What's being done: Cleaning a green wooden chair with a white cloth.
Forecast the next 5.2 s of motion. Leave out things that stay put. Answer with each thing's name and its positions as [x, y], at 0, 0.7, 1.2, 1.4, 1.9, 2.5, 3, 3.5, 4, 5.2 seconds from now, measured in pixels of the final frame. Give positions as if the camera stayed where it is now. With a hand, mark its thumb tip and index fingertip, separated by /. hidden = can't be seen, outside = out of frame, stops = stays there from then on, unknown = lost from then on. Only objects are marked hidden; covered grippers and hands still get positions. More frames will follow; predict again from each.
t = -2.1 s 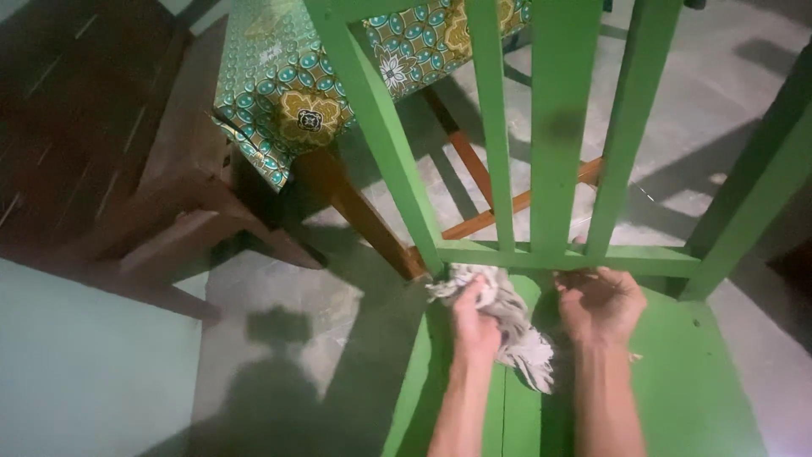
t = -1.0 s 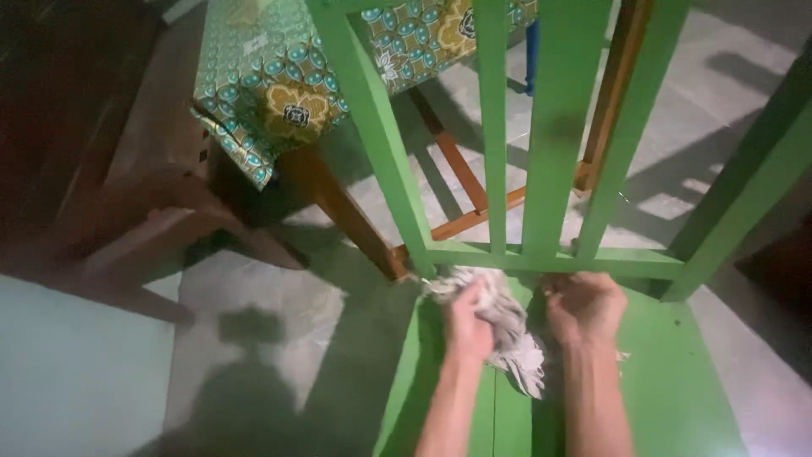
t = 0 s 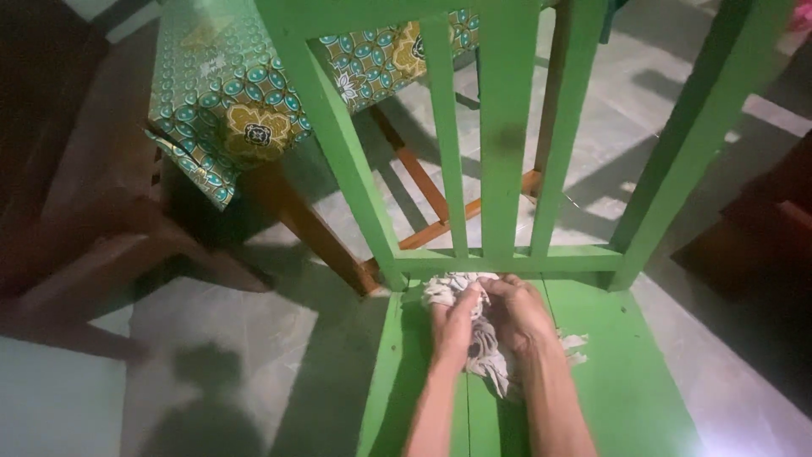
tattered white cloth: [483, 333] [485, 325] [494, 324] [511, 327] [515, 322] [517, 327] [519, 324] [519, 327] [520, 323] [526, 354]
left hand: [471, 287]/[464, 281] [445, 295]/[450, 302] [452, 293]/[451, 298] [452, 296]/[450, 292] [457, 297]/[455, 293] [459, 300]/[457, 297] [459, 297]/[455, 293] [458, 296]/[456, 293] [457, 297]/[454, 293] [490, 341]/[493, 302]
right hand: [487, 282]/[483, 275] [525, 280]/[517, 270] [550, 281]/[544, 269] [583, 281]/[576, 266] [582, 284]/[588, 264] [594, 286]/[599, 265] [585, 286]/[587, 266] [589, 283]/[591, 267] [597, 283]/[598, 265] [553, 309]/[550, 297]

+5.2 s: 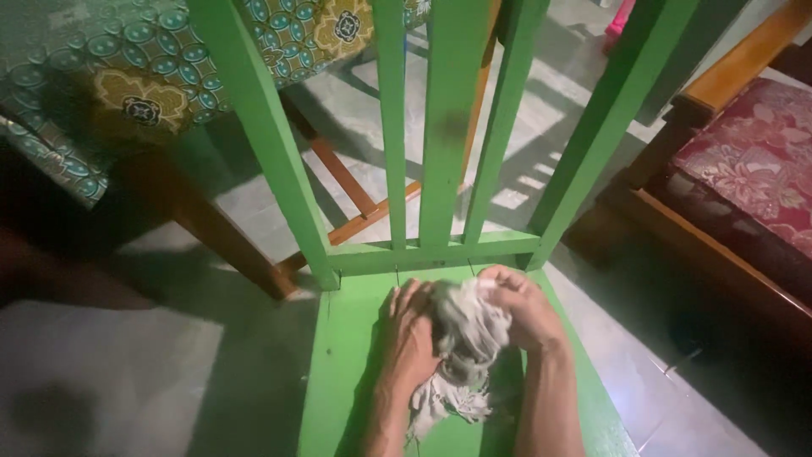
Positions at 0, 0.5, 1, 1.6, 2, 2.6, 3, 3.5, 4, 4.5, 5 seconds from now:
tattered white cloth: [466, 340] [473, 342] [476, 337] [479, 337] [481, 335] [475, 338] [466, 347] [467, 350] [466, 361] stops
left hand: [430, 332]/[430, 294] [467, 329]/[451, 300] [471, 334]/[454, 304] [471, 335]/[455, 306] [470, 335]/[457, 307] [457, 325]/[452, 310] [456, 324]/[450, 311] [453, 325]/[449, 310] stops
right hand: [488, 294]/[484, 283] [514, 265]/[531, 268] [520, 261]/[544, 263] [519, 264]/[536, 266] [520, 269]/[533, 272] [523, 244]/[532, 234] [504, 242]/[510, 235] [501, 257]/[510, 235] [507, 264]/[513, 232] [496, 262]/[504, 235] [498, 261]/[500, 232]

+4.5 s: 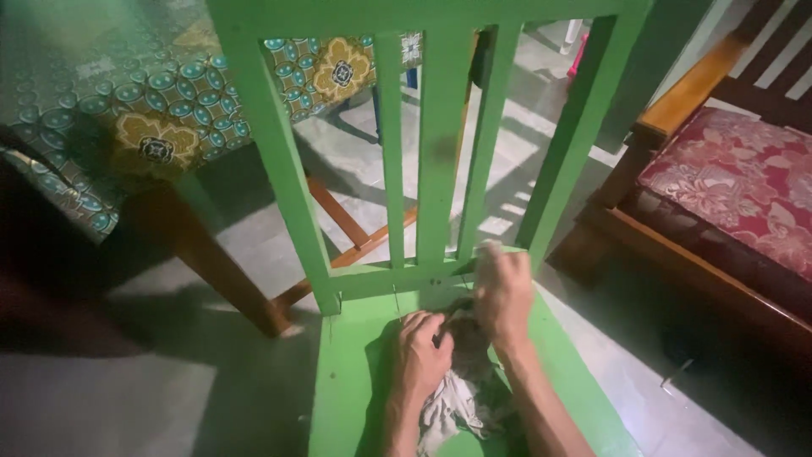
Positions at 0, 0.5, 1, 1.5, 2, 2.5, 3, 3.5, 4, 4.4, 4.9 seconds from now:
right hand: [487, 272]/[492, 246] [488, 271]/[488, 244] [504, 260]/[502, 250] [504, 281]/[508, 245] [497, 279]/[498, 245] [489, 271]/[485, 244] [489, 271]/[489, 244] [492, 275]/[496, 243] [514, 270]/[516, 243] [490, 281]/[489, 246] [496, 274]/[495, 243]

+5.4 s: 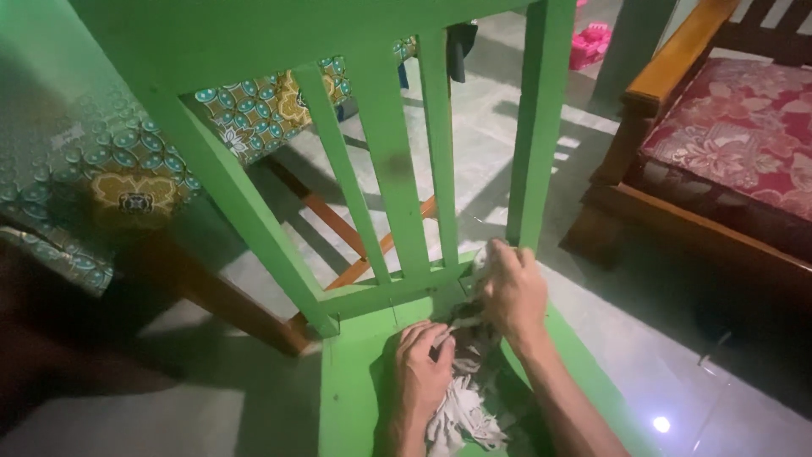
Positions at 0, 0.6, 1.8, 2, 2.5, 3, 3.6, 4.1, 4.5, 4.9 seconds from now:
tattered white cloth: [469, 363] [471, 364] [473, 351] [475, 349] [473, 360] [473, 367] [486, 353] [494, 351] [497, 355] [502, 350]
left hand: [448, 341]/[441, 328] [451, 341]/[443, 328] [448, 343]/[439, 329] [447, 344]/[438, 330] [445, 346]/[437, 332] [454, 335]/[445, 332] [457, 336]/[455, 327] [458, 335]/[439, 309] [463, 333]/[441, 307] [468, 331]/[446, 310]
right hand: [492, 279]/[489, 246] [502, 283]/[505, 244] [502, 245]/[503, 236] [503, 255]/[505, 229] [475, 262]/[477, 249] [475, 255]/[475, 238] [473, 210]/[468, 191] [471, 203]/[474, 178] [470, 178]/[475, 151] [472, 145]/[476, 116]

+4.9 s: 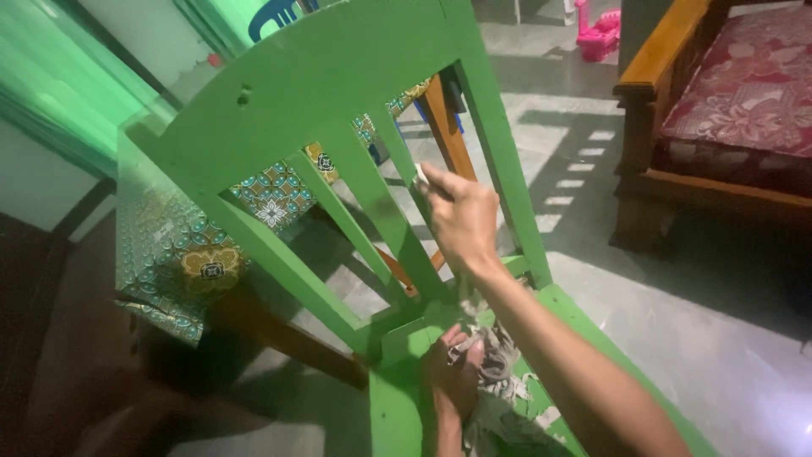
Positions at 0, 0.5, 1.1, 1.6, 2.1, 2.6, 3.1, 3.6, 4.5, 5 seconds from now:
tattered white cloth: [497, 361] [497, 356] [493, 341] [492, 328] [489, 320] [483, 312] [484, 318] [477, 312] [475, 310] [465, 303]
right hand: [425, 185]/[425, 160] [405, 148]/[406, 123] [407, 142]/[407, 124] [400, 123]/[398, 109] [413, 135]/[408, 114] [398, 117]/[395, 99] [403, 135]/[402, 121] [398, 124]/[397, 111] [395, 131]/[396, 117] [360, 132]/[351, 124]

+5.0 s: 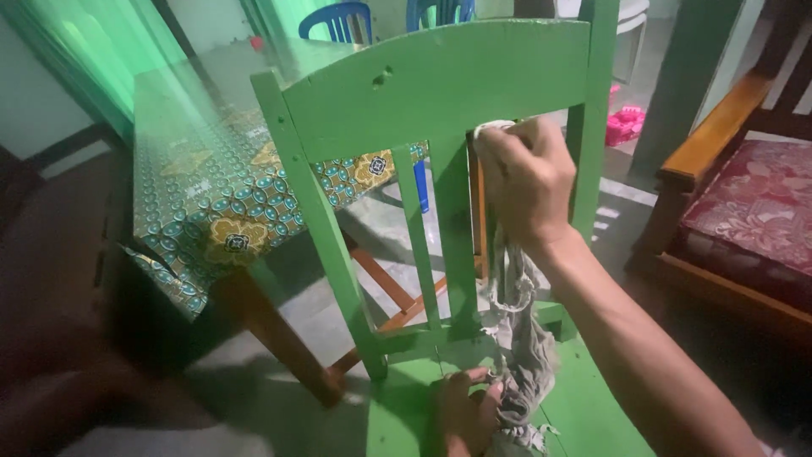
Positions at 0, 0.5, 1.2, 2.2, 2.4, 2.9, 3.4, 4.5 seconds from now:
tattered white cloth: [524, 335] [520, 334] [514, 356] [518, 394] [518, 399] [514, 404] [517, 388] [516, 344]
left hand: [497, 389]/[482, 374] [497, 389]/[484, 373] [498, 396]/[484, 375] [507, 407]/[494, 394] [500, 414]/[487, 393] [495, 411]/[490, 385] [499, 407]/[496, 391] [509, 407]/[498, 393]
right hand: [484, 148]/[484, 138] [494, 167]/[477, 154] [507, 228]/[474, 206] [510, 310]/[484, 285] [514, 337]/[482, 303] [508, 334]/[486, 310] [510, 306]/[486, 287] [492, 181]/[474, 168]

